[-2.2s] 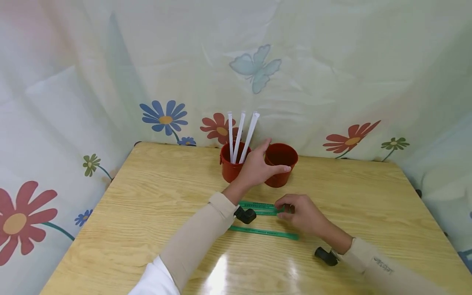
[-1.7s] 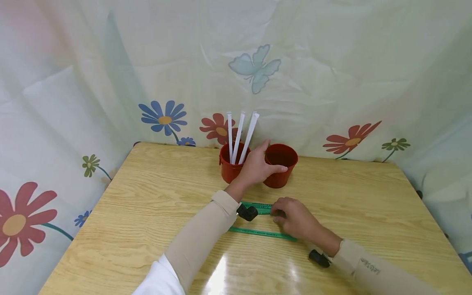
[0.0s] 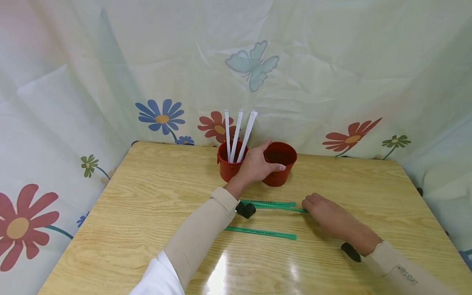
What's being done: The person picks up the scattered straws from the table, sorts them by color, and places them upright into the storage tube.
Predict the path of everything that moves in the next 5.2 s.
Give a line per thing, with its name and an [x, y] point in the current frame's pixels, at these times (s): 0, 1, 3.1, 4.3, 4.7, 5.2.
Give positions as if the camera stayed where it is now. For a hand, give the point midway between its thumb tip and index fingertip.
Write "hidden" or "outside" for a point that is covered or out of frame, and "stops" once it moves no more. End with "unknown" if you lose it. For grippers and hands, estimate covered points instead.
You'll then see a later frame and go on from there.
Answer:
green wrapped straw: [280, 207] [310, 130] [289, 138] stops
green wrapped straw: [254, 231] [254, 231] [254, 231] [258, 236] [280, 228] [291, 184]
right hand: [319, 214] [313, 161] unknown

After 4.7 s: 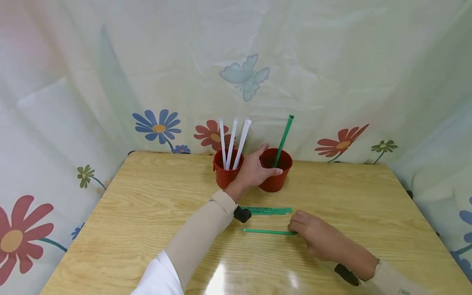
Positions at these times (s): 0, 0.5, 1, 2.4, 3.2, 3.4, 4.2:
green wrapped straw: [276, 232] [284, 188] [296, 159] [302, 121] [298, 130] [294, 130] [291, 150]
right hand: [305, 235] [301, 211] [297, 186] [300, 149] [297, 154] [298, 152] [302, 170]

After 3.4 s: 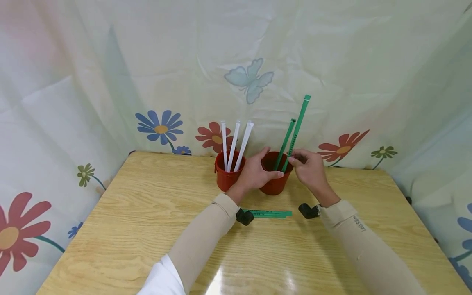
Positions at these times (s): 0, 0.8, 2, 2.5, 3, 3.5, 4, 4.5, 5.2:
green wrapped straw: [296, 134] [292, 153] stops
green wrapped straw: [256, 216] [256, 216] [256, 222] [264, 225] [290, 215] [301, 164] [309, 127] [300, 127] [295, 152]
right hand: [299, 156] [303, 174] [282, 224] [303, 226] [325, 220] [311, 188] [303, 156] [297, 155] [296, 153]

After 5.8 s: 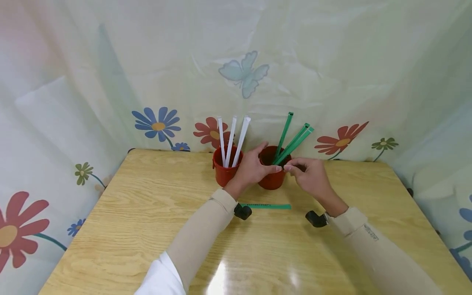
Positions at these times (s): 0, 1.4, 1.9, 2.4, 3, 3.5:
green wrapped straw: [255, 206] [256, 208] [262, 209] [277, 197] [314, 140] [310, 131]
right hand: [296, 167] [281, 208] [294, 209] [308, 202] [308, 163] [303, 152]

